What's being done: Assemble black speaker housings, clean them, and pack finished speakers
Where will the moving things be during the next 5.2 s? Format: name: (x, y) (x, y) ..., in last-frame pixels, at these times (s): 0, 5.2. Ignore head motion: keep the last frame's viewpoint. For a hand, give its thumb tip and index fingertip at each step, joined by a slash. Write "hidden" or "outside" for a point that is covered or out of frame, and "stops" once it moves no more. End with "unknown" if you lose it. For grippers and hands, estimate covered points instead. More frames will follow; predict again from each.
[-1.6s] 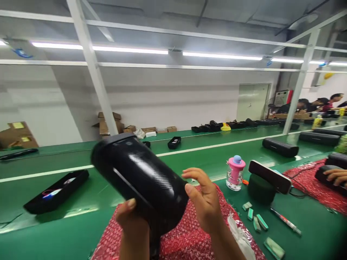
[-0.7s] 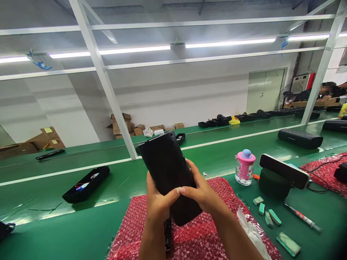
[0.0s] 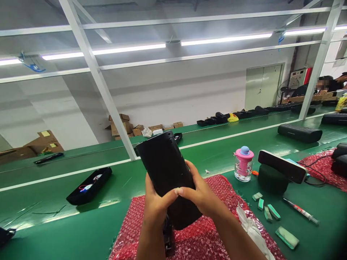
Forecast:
black speaker housing with logo: (169, 178) (206, 150)
left hand: (181, 185)/(160, 165) (181, 185)/(164, 154)
right hand: (175, 190)/(181, 161) (211, 168)/(212, 150)

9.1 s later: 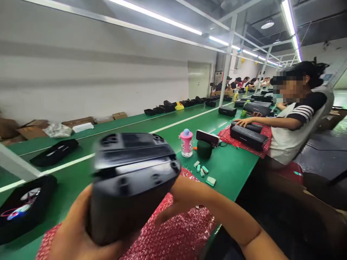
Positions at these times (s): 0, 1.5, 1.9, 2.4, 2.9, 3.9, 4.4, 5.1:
large green eraser block: (211, 181) (184, 247) (185, 229) (192, 225) (184, 231) (168, 237) (163, 241) (190, 238)

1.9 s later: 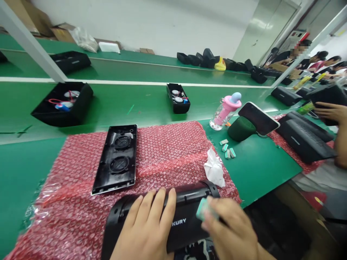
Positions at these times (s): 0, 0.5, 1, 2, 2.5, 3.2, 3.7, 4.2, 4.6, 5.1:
large green eraser block: (204, 209) (212, 212) (208, 214) (195, 213) (189, 213) (201, 206) (207, 205) (209, 210) (203, 224) (199, 221)
right hand: (211, 221)/(205, 218) (217, 221)/(209, 217) (208, 223)/(198, 220) (187, 218)/(185, 222) (182, 220)/(187, 234) (248, 167)/(241, 180) (191, 215)/(189, 218) (208, 216)/(194, 222) (203, 225)/(194, 231) (204, 220)/(194, 221)

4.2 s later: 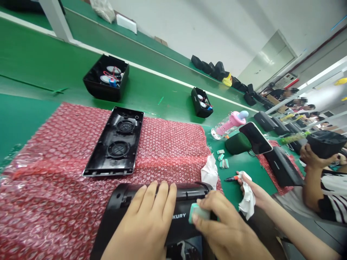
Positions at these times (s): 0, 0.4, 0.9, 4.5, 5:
large green eraser block: (198, 214) (193, 226) (191, 223) (238, 184) (233, 183)
left hand: (164, 221)/(173, 189) (160, 228)/(173, 191) (158, 226)/(172, 189) unknown
right hand: (209, 219)/(196, 222) (203, 226)/(194, 231) (204, 222)/(195, 221) (239, 185)/(240, 176) (235, 185)/(232, 177)

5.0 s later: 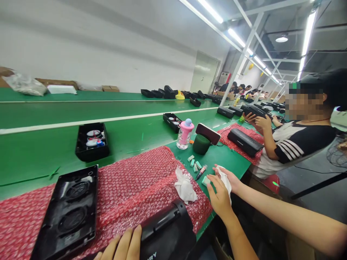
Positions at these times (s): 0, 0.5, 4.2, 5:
white wiping cloth: (185, 186) (182, 179) (199, 213) (199, 213)
red and white marker pen: (201, 172) (201, 172) (191, 220) outside
right hand: (208, 182)/(205, 176) (183, 193)/(178, 183) (199, 210)/(198, 211) (176, 246)/outside

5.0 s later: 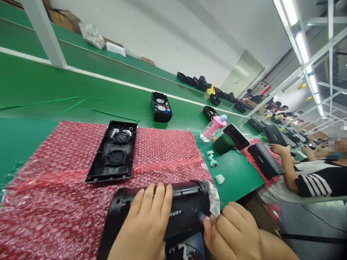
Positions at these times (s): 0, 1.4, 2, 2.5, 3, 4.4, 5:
white wiping cloth: (214, 199) (214, 195) (223, 192) (203, 202) (192, 200) (170, 210) (182, 214)
red and white marker pen: (202, 217) (221, 169) stops
left hand: (162, 222)/(169, 188) (162, 222)/(169, 187) (163, 218)/(170, 183) (164, 218)/(171, 183) (165, 217)/(170, 184) (160, 218)/(168, 184) (165, 213)/(169, 185)
right hand: (206, 212)/(214, 240) (209, 193)/(207, 186) (224, 207)/(220, 188) (209, 204)/(203, 202) (199, 201)/(193, 205) (182, 213)/(181, 221) (183, 225)/(184, 227)

